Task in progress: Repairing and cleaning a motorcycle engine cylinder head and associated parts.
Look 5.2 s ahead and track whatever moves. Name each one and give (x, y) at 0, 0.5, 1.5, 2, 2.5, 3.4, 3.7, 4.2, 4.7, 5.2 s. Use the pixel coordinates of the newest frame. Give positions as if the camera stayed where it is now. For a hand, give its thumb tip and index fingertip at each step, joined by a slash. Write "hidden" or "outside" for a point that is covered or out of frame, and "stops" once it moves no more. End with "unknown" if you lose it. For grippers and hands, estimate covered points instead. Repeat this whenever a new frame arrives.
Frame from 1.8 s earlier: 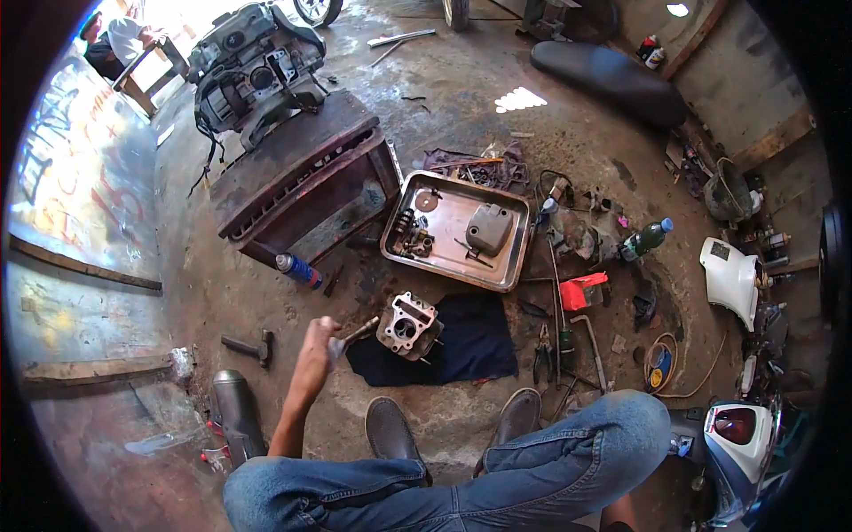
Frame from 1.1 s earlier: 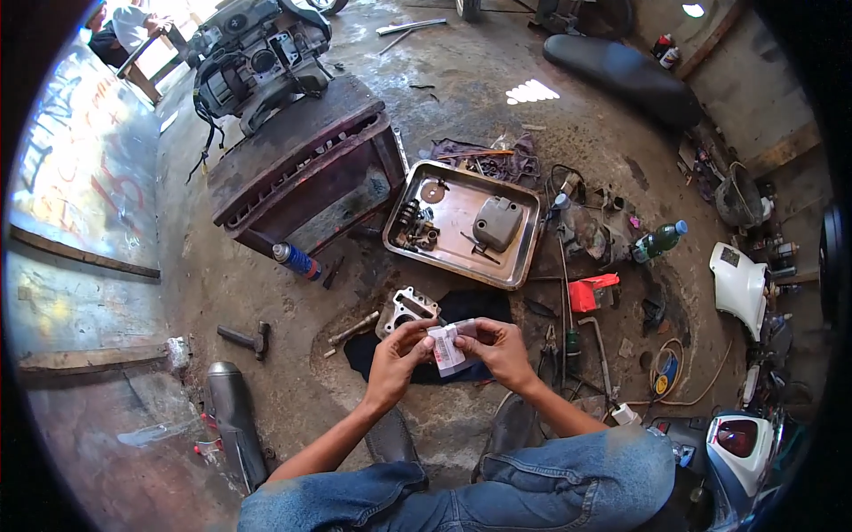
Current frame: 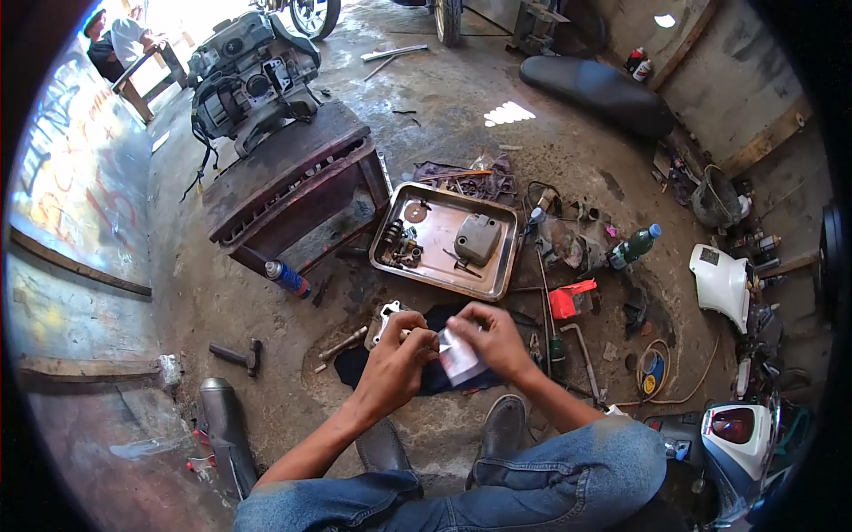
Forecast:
small clear plastic parts packet: (461, 356) (434, 354) (449, 353) (463, 355) (441, 357) (435, 373) (432, 361) (430, 347) (434, 349) (433, 355)
left hand: (427, 352)/(429, 340) (426, 350)/(431, 334) (436, 373)/(442, 358) (445, 377)/(433, 364) (420, 363)/(412, 349) (413, 345)/(427, 354) (408, 334)/(422, 347) (406, 320)/(426, 333) (407, 325)/(430, 332) (410, 327)/(427, 334)
right hand: (447, 328)/(448, 328) (453, 313)/(451, 321) (450, 322)/(453, 331) (454, 334)/(454, 343) (433, 361)/(438, 342) (429, 368)/(440, 360) (432, 357)/(446, 352) (445, 346)/(450, 341) (444, 347)/(450, 335) (441, 352)/(445, 339)

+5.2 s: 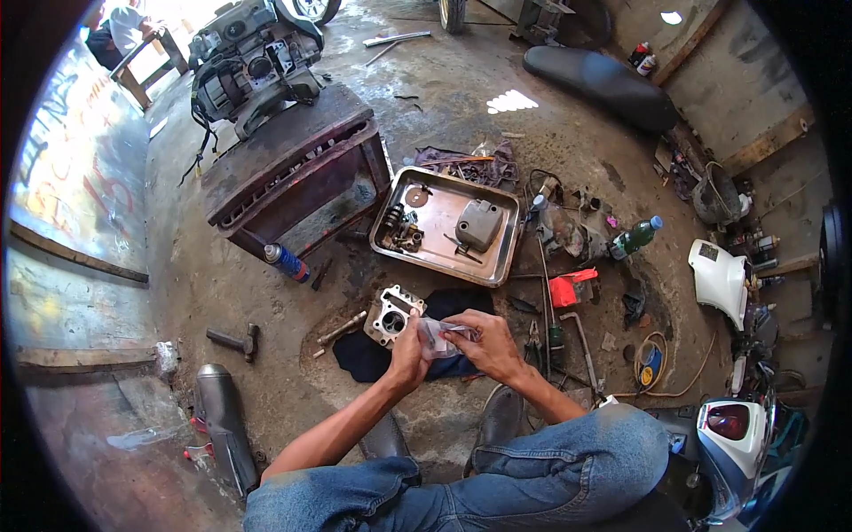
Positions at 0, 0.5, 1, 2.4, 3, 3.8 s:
small clear plastic parts packet: (441, 338) (469, 310) (533, 309) (577, 409) stops
metal engine cylinder head: (395, 315) (395, 315) (397, 314) (427, 322) stops
dark-handled pliers: (535, 348) (535, 348) (535, 348) (534, 342) (462, 348) (451, 357)
left hand: (411, 311)/(428, 319) (419, 317)/(427, 332) (418, 340)/(388, 321) (413, 324)/(410, 333) (404, 316)/(413, 324) (421, 300)/(396, 327)
right hand: (443, 337)/(447, 324) (473, 314)/(472, 302) (548, 315)/(549, 305) (517, 361)/(543, 339) (472, 367)/(466, 364) (450, 353)/(440, 367)

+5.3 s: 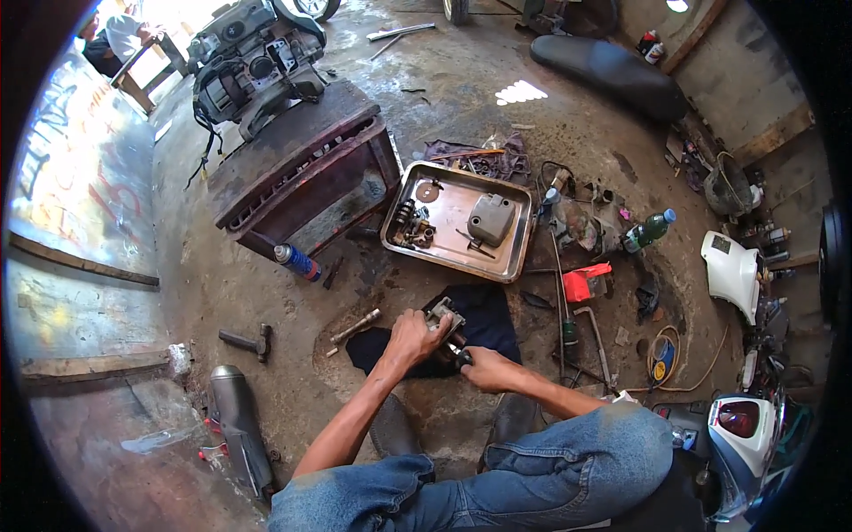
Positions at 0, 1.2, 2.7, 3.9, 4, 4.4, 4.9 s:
metal engine cylinder head: (442, 325) (420, 320) (429, 333) (435, 333) (435, 332) (440, 332) (443, 333)
dark-handled pliers: (459, 354) (516, 371) (587, 381) hidden hidden hidden hidden
left hand: (448, 319)/(418, 321) (408, 294)/(398, 320) (408, 342)/(403, 334) (418, 300)/(413, 299) (419, 300)/(415, 299) (429, 298)/(420, 296) (431, 302)/(423, 302)
right hand: (457, 368)/(460, 364) (515, 383)/(507, 380) (584, 381)/(579, 375) (478, 346)/(462, 317) (477, 347)/(461, 317) (472, 344)/(465, 318) (468, 352)/(472, 342)

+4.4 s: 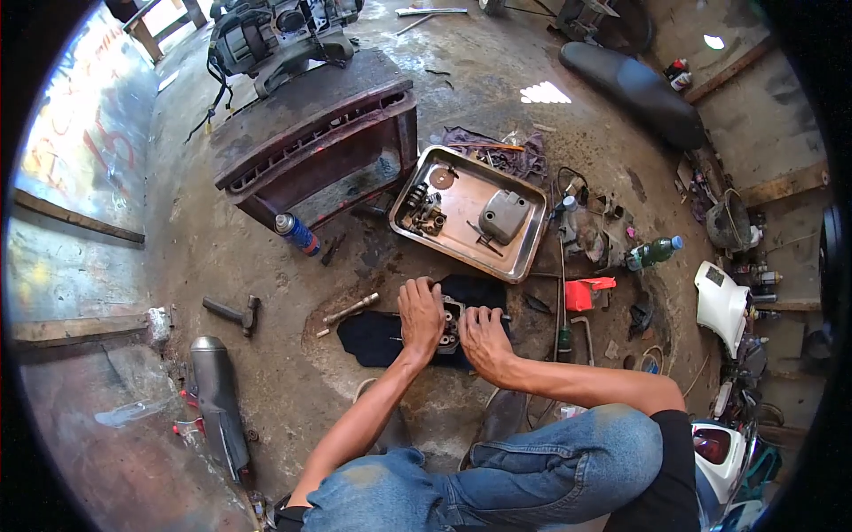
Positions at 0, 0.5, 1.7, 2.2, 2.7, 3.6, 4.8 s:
dark-handled pliers: hidden hidden (545, 329) (541, 368) (567, 384) (516, 333) (536, 354)
left hand: (439, 288)/(429, 284) (440, 292)/(431, 291) (429, 290)/(424, 285) (401, 319)/(397, 317) (403, 335)/(407, 333) (414, 320)/(422, 308) (436, 339)/(442, 325)
right hand: (475, 340)/(471, 312) (468, 347)/(473, 337) (558, 348)/(552, 327) (534, 385)/(528, 368) (561, 395)/(558, 377) (516, 339)/(523, 317) (452, 350)/(450, 335)

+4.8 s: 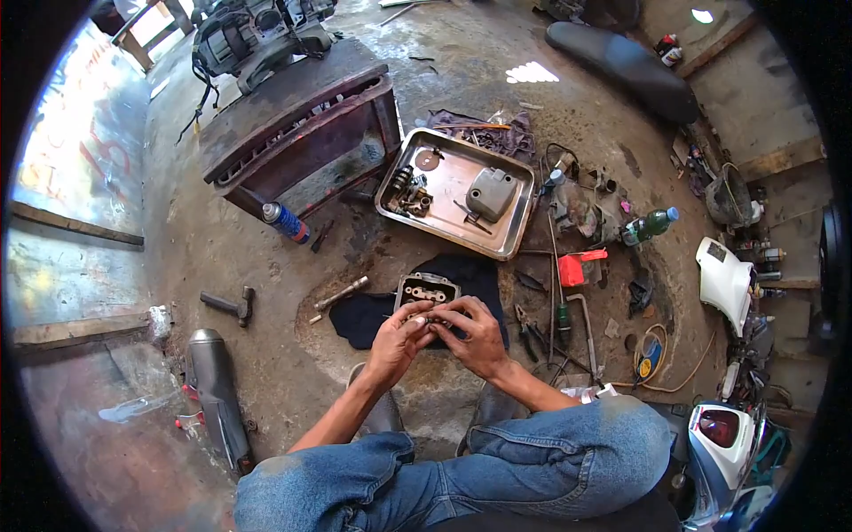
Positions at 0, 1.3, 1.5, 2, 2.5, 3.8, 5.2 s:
left hand: (421, 318)/(428, 305) (419, 276)/(420, 271) (419, 275)/(420, 272) (420, 275)/(422, 271) (396, 275)/(396, 274) (403, 310)/(403, 300) (402, 305)/(397, 301)
right hand: (437, 329)/(434, 314) (450, 315)/(451, 307) (449, 316)/(451, 307) (451, 316)/(451, 308) (459, 310)/(464, 306) (450, 330)/(451, 320) (445, 329)/(449, 322)

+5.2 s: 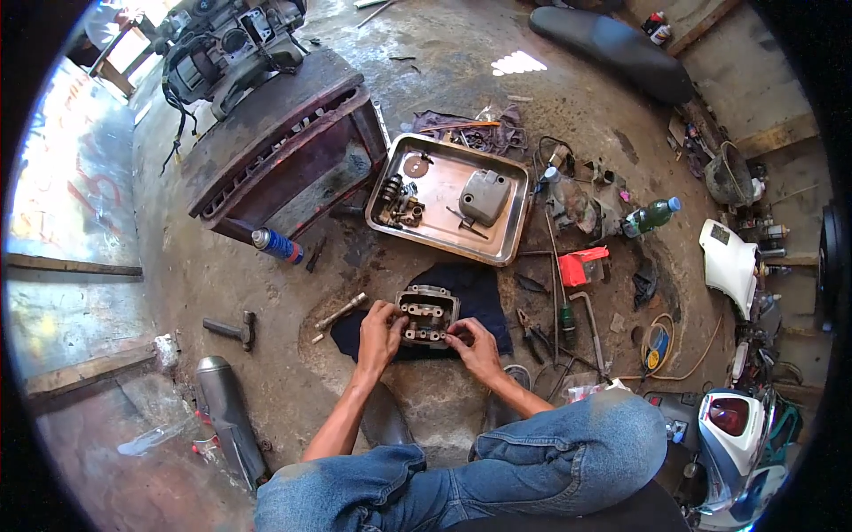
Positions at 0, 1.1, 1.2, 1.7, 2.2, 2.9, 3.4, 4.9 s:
metal engine cylinder head: (426, 319) (430, 318) (430, 318) (430, 318) (430, 318) (430, 314) (439, 302) (431, 327)
thin metal engine valve: (473, 230) (473, 230) (473, 230) (473, 230) (473, 230) (493, 237) (532, 296) hidden
left hand: (405, 318)/(399, 314) (408, 346)/(406, 321) (409, 347)/(406, 322) (424, 347)/(410, 323) (423, 348)/(407, 320) (443, 338)/(436, 294) (385, 296)/(424, 288) (386, 320)/(434, 312)
right hand: (449, 338)/(453, 331) (453, 336)/(456, 331) (453, 335)/(455, 330) (458, 334)/(459, 330) (481, 243)/(479, 231) (492, 248)/(497, 238) (523, 296)/(531, 263) (448, 352)/(441, 330)

